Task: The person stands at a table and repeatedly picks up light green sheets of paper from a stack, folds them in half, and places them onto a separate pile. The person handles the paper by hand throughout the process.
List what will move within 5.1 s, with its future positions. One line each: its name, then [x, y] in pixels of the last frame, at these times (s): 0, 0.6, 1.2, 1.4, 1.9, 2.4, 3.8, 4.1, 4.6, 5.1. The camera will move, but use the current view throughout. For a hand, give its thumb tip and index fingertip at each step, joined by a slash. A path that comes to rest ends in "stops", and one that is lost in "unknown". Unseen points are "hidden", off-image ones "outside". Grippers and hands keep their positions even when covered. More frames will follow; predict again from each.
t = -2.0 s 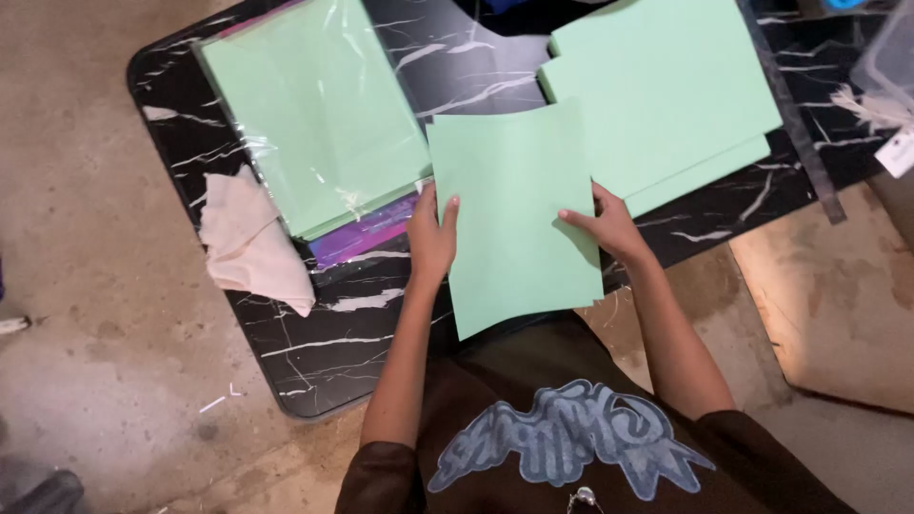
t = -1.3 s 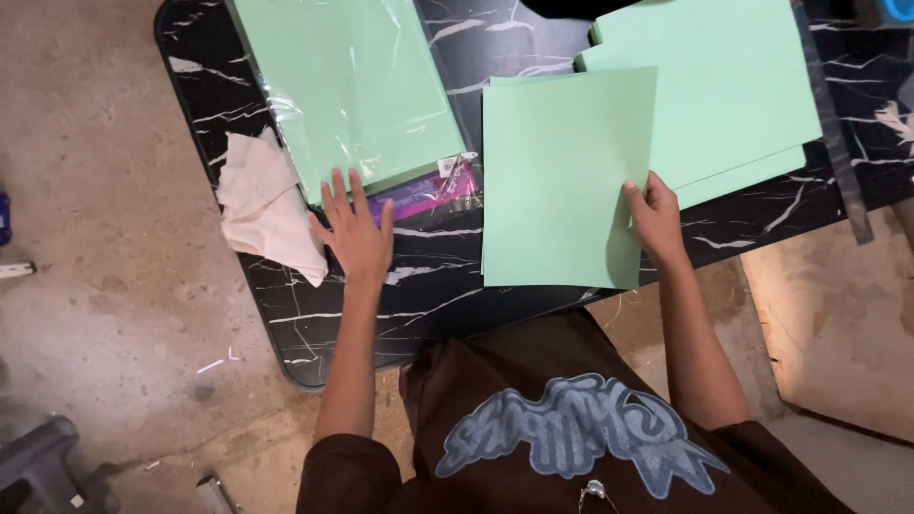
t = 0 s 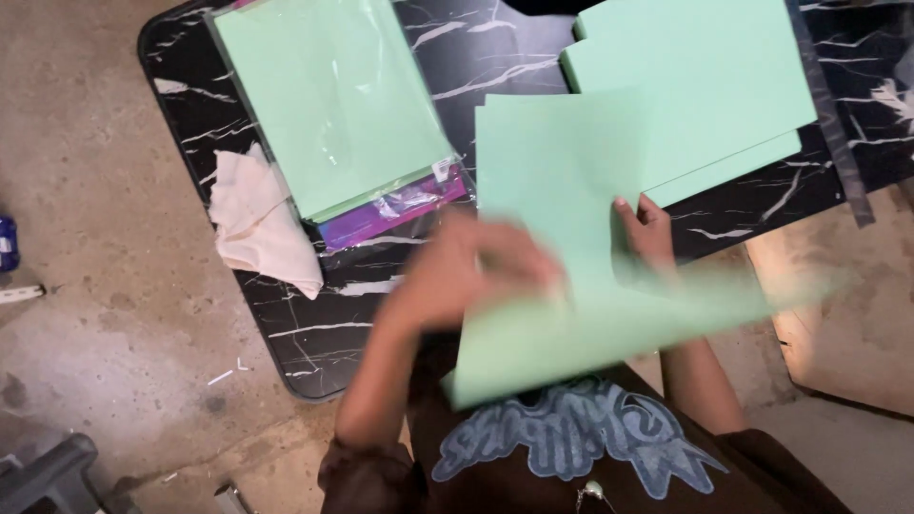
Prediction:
light green paper sheet: [607, 328] [561, 214] [558, 200] [556, 201] stops
light green paper sheet: hidden hidden [335, 96] [334, 101] [365, 148] [565, 279] [366, 123] [279, 118] [321, 114] [92, 178]
light green paper sheet: hidden hidden hidden hidden hidden hidden hidden hidden [334, 132] [326, 153]
left hand: [547, 290]/[551, 274] [527, 144]/[512, 110] [363, 214]/[344, 186] [359, 206]/[351, 191] [423, 258]/[419, 256] [563, 372]/[560, 350] [329, 209]/[314, 197] [262, 216]/[247, 197] [271, 235]/[253, 185] [141, 325]/[145, 316]
right hand: [619, 200]/[613, 197] [614, 216]/[610, 205] [622, 200]/[615, 211] [620, 201]/[613, 212] [620, 201]/[613, 219] [624, 205]/[615, 216] [620, 206]/[613, 212] [616, 204]/[610, 214] [615, 203]/[607, 207] [616, 205]/[611, 218]

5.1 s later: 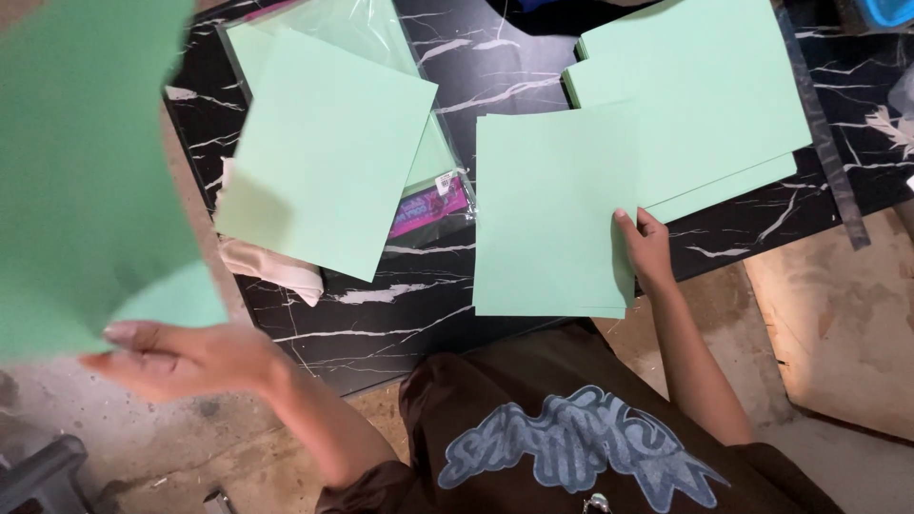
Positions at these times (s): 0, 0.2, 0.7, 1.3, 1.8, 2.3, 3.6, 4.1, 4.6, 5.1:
light green paper sheet: [93, 178] [168, 146] [544, 183] [564, 206] [564, 208] [561, 211] hidden hidden hidden hidden
light green paper sheet: [327, 153] [327, 153] [327, 153] [327, 153] [335, 154] [336, 138] [561, 203] stops
light green paper sheet: hidden hidden hidden hidden hidden hidden [340, 110] [342, 114] [346, 122] [357, 137]
left hand: [140, 329]/[144, 320] [225, 297]/[168, 292] [506, 274]/[499, 265] [579, 307]/[591, 329] [317, 244]/[274, 256] [337, 225]/[324, 200] [419, 231]/[417, 224] [405, 230]/[369, 188] [372, 223]/[367, 217] [379, 240]/[372, 236]

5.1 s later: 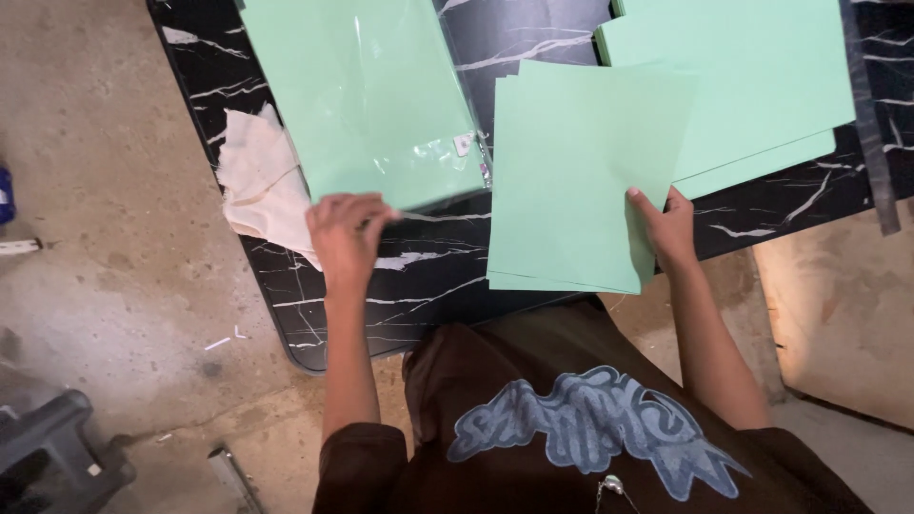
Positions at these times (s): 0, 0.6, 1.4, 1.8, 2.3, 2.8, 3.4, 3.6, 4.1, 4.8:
thin stack of light green sheets: [584, 178] [584, 186] [579, 185] [578, 184] [582, 184] [579, 185] [573, 189] [570, 193] [581, 189] [580, 188]
light green paper sheet: [371, 100] [577, 194] [593, 182] [583, 184] [587, 184] [584, 184] hidden hidden hidden hidden
light green paper sheet: hidden [363, 100] [363, 100] [363, 100] [356, 94] [383, 174] [583, 169] [639, 148] [590, 183] [584, 183]
left hand: [391, 212]/[385, 208] [510, 235]/[496, 219] [541, 279]/[561, 269] [396, 216]/[394, 204] [367, 195]/[374, 196] [326, 269]/[324, 254] [622, 248]/[617, 214] [604, 255]/[603, 226] [604, 301]/[585, 290] [468, 217]/[464, 207]
right hand: [631, 190]/[633, 192] [633, 198]/[636, 197] [680, 180]/[654, 183] [630, 194]/[635, 197] [631, 192]/[634, 195] [629, 194]/[634, 196] [628, 209]/[629, 200] [629, 208]/[634, 195] [636, 203]/[635, 196] [630, 199]/[637, 201]

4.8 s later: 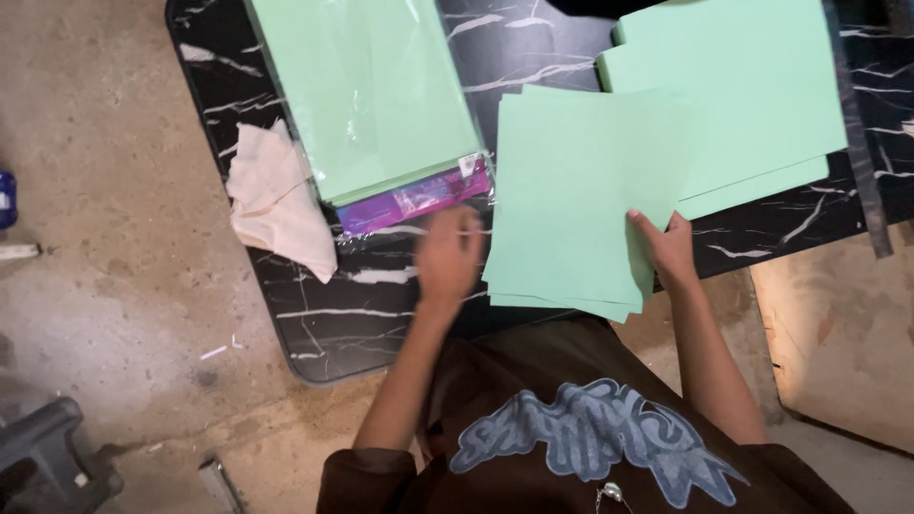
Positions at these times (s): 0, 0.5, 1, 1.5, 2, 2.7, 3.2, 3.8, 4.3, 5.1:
light green paper sheet: [364, 79] [369, 84] [369, 82] [450, 223] [556, 126] [541, 197] [590, 199] stops
light green paper sheet: hidden hidden hidden hidden hidden hidden [360, 83] [364, 90] [368, 90] [496, 279]
left hand: [475, 226]/[470, 216] [406, 218]/[373, 184] [385, 185]/[379, 182] [539, 284]/[532, 279] [464, 177]/[469, 181] [567, 297]/[571, 306] [531, 290]/[525, 286] [391, 224]/[371, 178] [368, 201]/[363, 193] [483, 311]/[460, 303]

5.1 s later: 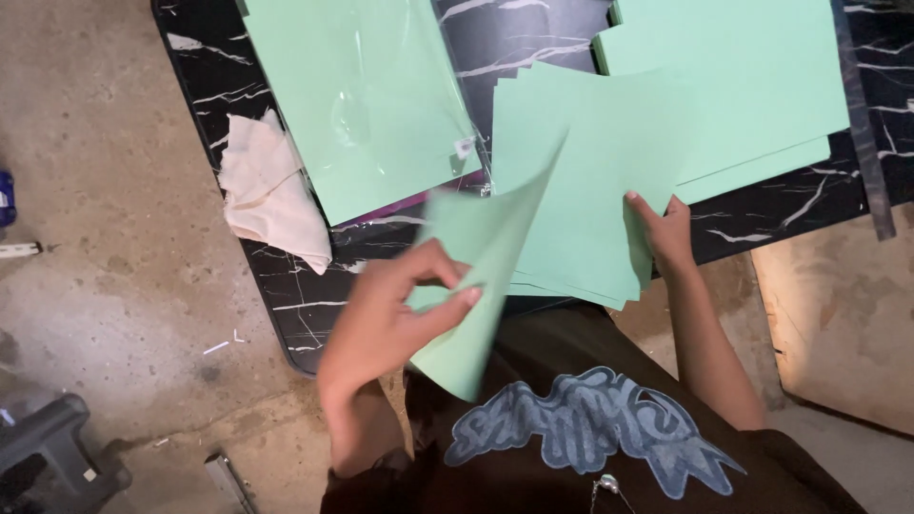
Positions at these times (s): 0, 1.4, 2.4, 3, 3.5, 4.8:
thin stack of light green sheets: [580, 186] [575, 213] [577, 186] [578, 187] [579, 184] [576, 190]
light green paper sheet: [486, 264] [594, 158] [585, 183] [585, 182] [588, 181] hidden
light green paper sheet: [360, 100] [360, 100] [360, 100] [357, 138] [313, 187] [579, 186]
left hand: [474, 298]/[451, 292] [524, 258]/[572, 234] [381, 205]/[391, 219] [320, 242]/[338, 248] [398, 278]/[392, 267] [527, 240]/[523, 241]

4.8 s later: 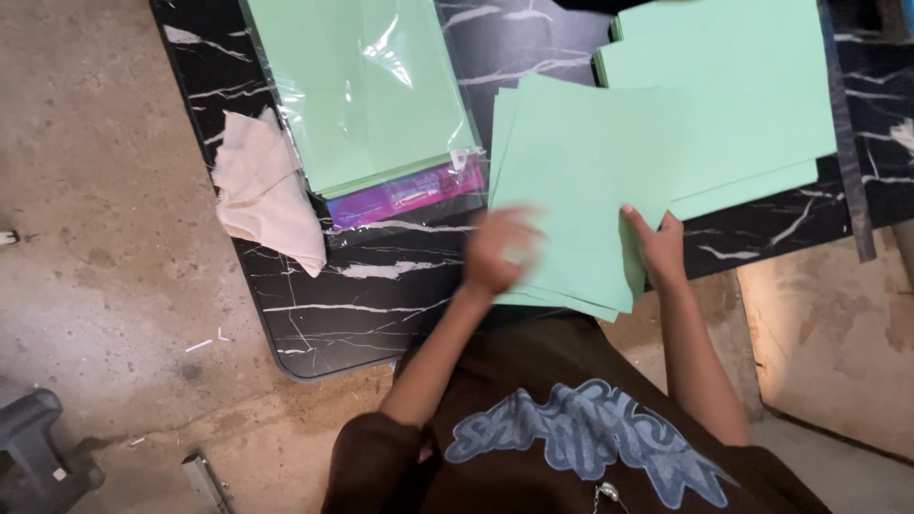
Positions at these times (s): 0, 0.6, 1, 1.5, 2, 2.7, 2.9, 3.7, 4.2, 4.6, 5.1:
light green paper sheet: [360, 74] [364, 75] [374, 119] [369, 250] [600, 169] [587, 188] [586, 186] [589, 185] [592, 186] hidden hidden
light green paper sheet: hidden hidden hidden hidden hidden [361, 74] [361, 74] [369, 98] [365, 247] [575, 181] [582, 189]
left hand: [532, 244]/[527, 245] [352, 165]/[373, 185] [356, 225]/[372, 231] [292, 239]/[307, 221] [593, 254]/[583, 252] [555, 244]/[561, 228] [402, 193]/[409, 196] [362, 194]/[385, 204] [359, 279]/[347, 273] [592, 284]/[568, 282] [475, 199]/[491, 197]
right hand: [626, 208]/[633, 215] [628, 206]/[631, 208] [627, 202]/[629, 206] [629, 204]/[633, 208] [634, 219]/[629, 216] [629, 211]/[633, 211] [629, 209]/[633, 209] [627, 208]/[631, 210] [630, 210]/[633, 209] [654, 203]/[637, 205] [635, 208]/[636, 214]

